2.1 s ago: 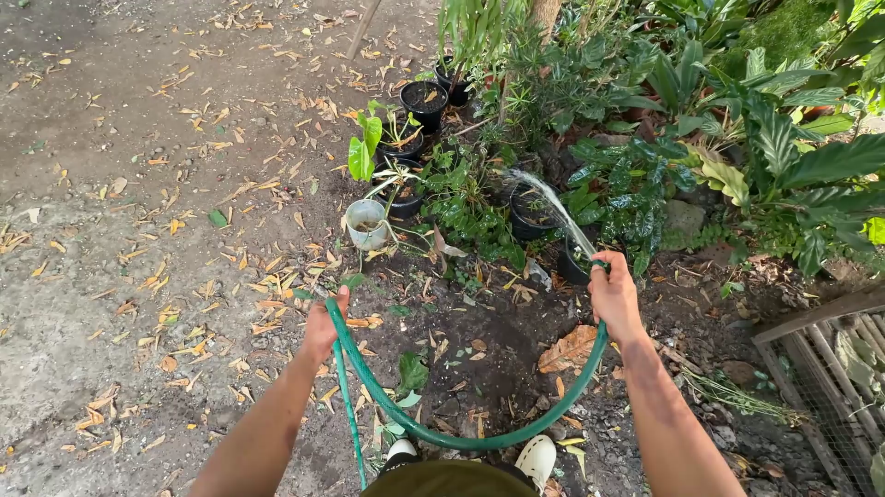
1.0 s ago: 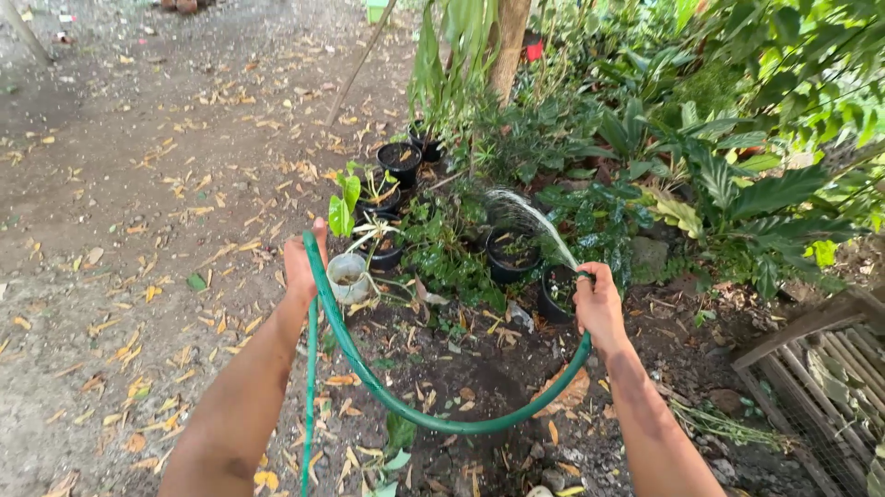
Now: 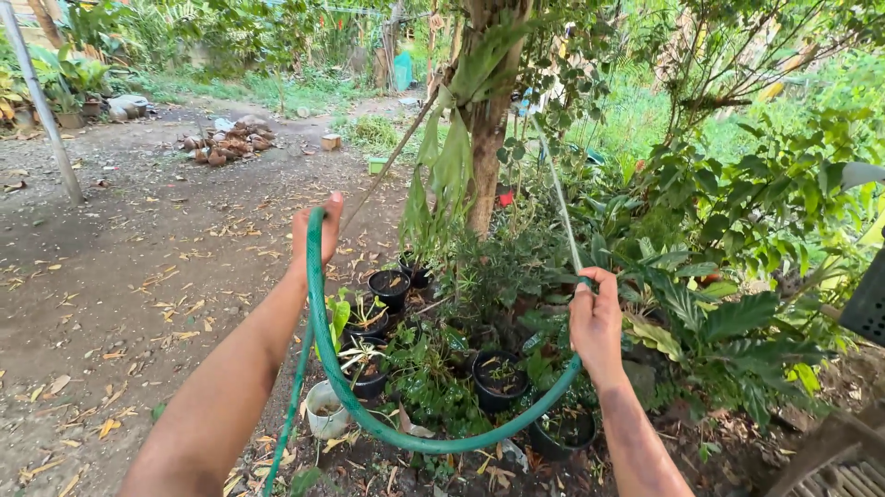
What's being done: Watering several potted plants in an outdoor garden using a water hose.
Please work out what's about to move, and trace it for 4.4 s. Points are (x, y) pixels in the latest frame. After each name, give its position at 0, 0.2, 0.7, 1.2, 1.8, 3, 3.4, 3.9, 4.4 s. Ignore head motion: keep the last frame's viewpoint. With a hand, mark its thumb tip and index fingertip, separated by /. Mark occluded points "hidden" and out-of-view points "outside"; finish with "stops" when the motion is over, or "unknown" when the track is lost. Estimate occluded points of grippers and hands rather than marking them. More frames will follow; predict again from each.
green garden hose: (401, 440) (412, 439) (419, 445) (417, 438) (415, 427) (415, 433) stops
left hand: (340, 194)/(334, 232) (342, 202)/(340, 239) (346, 215)/(343, 249) (342, 217)/(341, 251) (343, 203)/(345, 236) (345, 209)/(343, 245) (343, 214)/(342, 249) stops
right hand: (580, 287)/(580, 274) (583, 278)/(583, 266) (581, 278)/(582, 266) (584, 267)/(587, 253) (585, 254)/(587, 241) (572, 257)/(573, 242) stops

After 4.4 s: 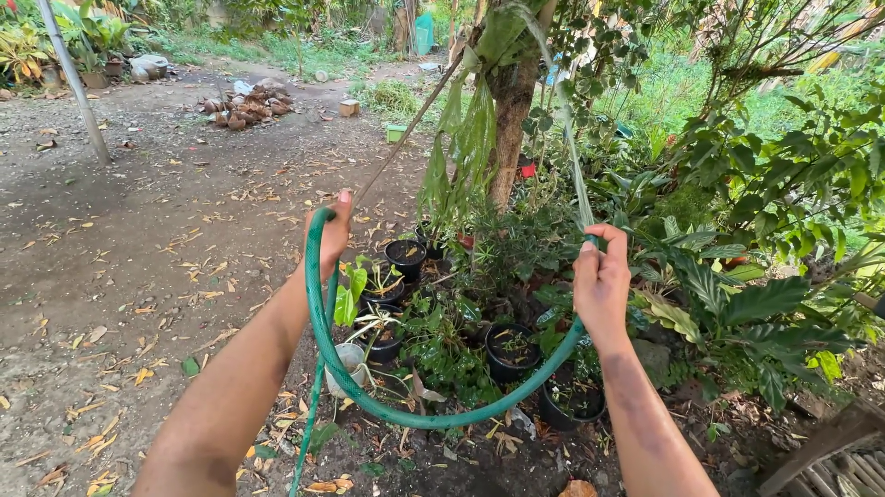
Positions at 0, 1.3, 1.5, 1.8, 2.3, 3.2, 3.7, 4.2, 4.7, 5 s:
green garden hose: (408, 420) (408, 426) (408, 431) (410, 437) (415, 461) outside outside outside outside outside
left hand: (348, 193)/(348, 229) (346, 200)/(346, 234) (347, 205)/(346, 241) (349, 215)/(349, 248) (353, 239)/(352, 271) (366, 345)/(361, 371) (349, 388)/(347, 413) (357, 410)/(344, 439) (389, 408)/(376, 438) (390, 413)/(378, 441)
right hand: (586, 246)/(590, 232) (582, 245)/(586, 233) (584, 250)/(586, 239) (584, 255)/(586, 245) (578, 282)/(580, 275) (558, 397)/(558, 392) (549, 447)/(549, 440) (576, 490)/(578, 482) outside outside

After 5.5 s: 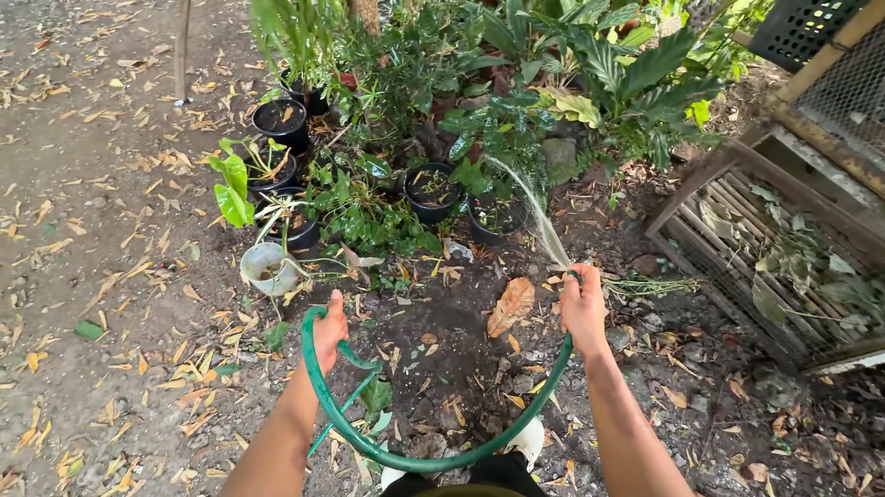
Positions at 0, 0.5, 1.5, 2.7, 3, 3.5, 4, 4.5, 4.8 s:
green garden hose: (415, 465) (419, 469) (437, 476) stops
left hand: (338, 292)/(338, 321) (339, 297)/(337, 326) (350, 303)/(350, 331) stops
right hand: (569, 277)/(570, 271) (584, 282)/(586, 277) (592, 283)/(592, 276) (589, 285)/(589, 280) stops

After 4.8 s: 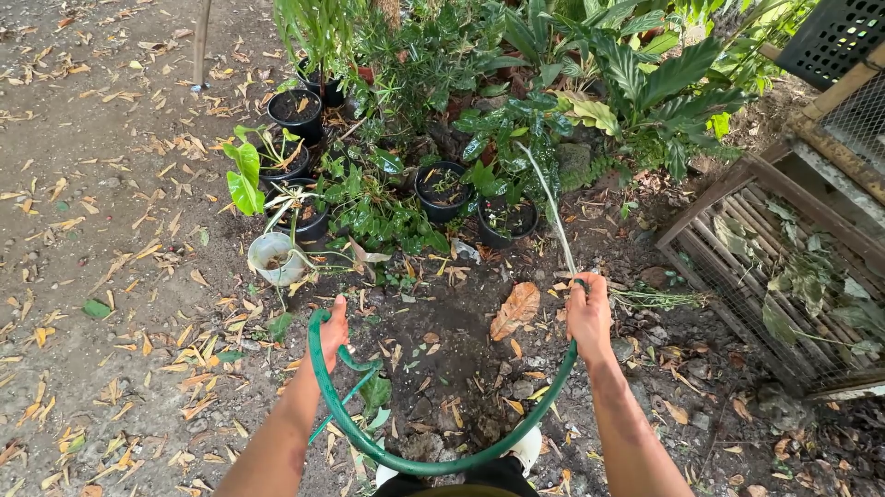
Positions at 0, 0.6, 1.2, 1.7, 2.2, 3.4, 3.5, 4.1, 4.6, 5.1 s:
green garden hose: (419, 467) (419, 468) (422, 468) (424, 466) (423, 467) (450, 456) (461, 451) (539, 435) (546, 414) (483, 378)
left hand: (343, 296)/(341, 324) (343, 297)/(342, 324) (344, 296)/(343, 324) (346, 295)/(344, 322) (345, 295)/(344, 322) (368, 286)/(366, 310) (375, 284)/(373, 307) (438, 272)/(437, 303) (457, 248)/(451, 275) (433, 211)/(427, 236)
right hand: (576, 285)/(576, 280) (576, 286)/(577, 279) (578, 286)/(578, 280) (578, 285)/(578, 280) (578, 287)/(578, 281) (599, 276)/(600, 271) (607, 274)/(609, 269) (656, 266)/(656, 261) (661, 270)/(664, 265) (617, 251)/(616, 248)

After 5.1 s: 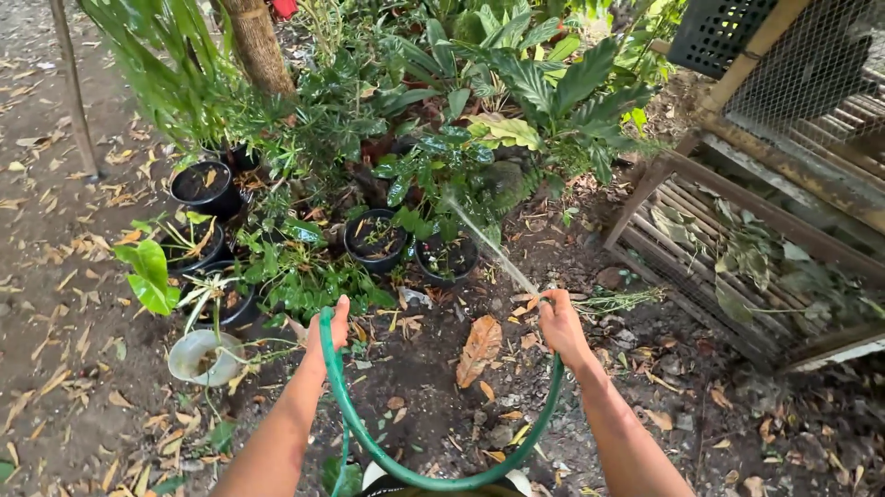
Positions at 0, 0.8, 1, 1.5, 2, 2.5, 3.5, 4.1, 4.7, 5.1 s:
green garden hose: (429, 482) (376, 464) (382, 470) stops
left hand: (347, 297)/(346, 324) (349, 279)/(341, 304) (356, 284)/(348, 311) stops
right hand: (542, 303)/(542, 297) (576, 341)/(582, 336) (579, 351)/(586, 344) (579, 348)/(583, 345) (575, 352)/(581, 347) (574, 350)/(580, 344) (577, 348)/(583, 342) (572, 344)/(577, 338) stops

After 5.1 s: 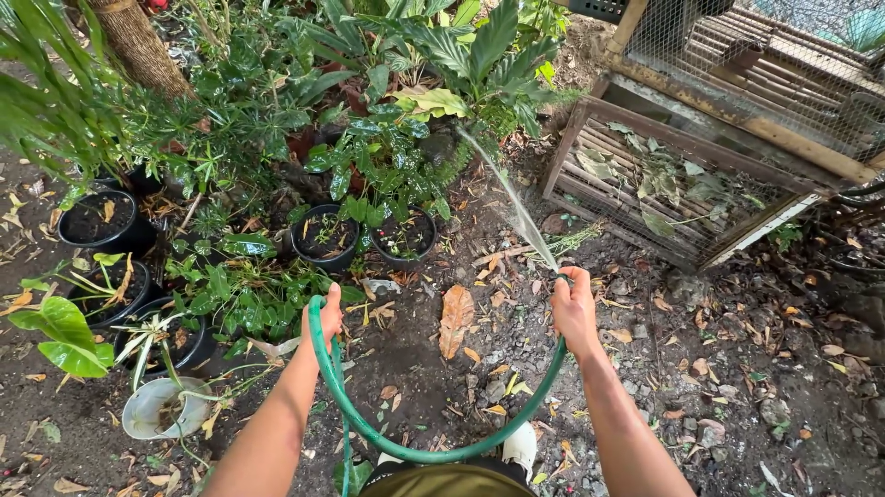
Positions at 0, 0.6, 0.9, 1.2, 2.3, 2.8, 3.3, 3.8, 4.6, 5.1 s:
green garden hose: (422, 456) (425, 457) (427, 458) (421, 455) (408, 452) (407, 451) (407, 451) (415, 445) (400, 457) (397, 464)
left hand: (336, 284)/(335, 313) (339, 285)/(339, 316) (340, 285)/(341, 311) (334, 285)/(335, 314) (314, 289)/(314, 317) (317, 288)/(317, 316) (318, 288)/(319, 318) (320, 288)/(319, 316) (306, 294)/(311, 318) (302, 297)/(311, 318)
right hand: (559, 280)/(561, 272) (576, 296)/(578, 293) (582, 301)/(585, 298) (569, 286)/(571, 281) (542, 259)/(542, 253) (550, 259)/(552, 252) (548, 260)/(549, 253) (571, 261)/(574, 256) (518, 252)/(519, 243) (500, 252)/(499, 245)

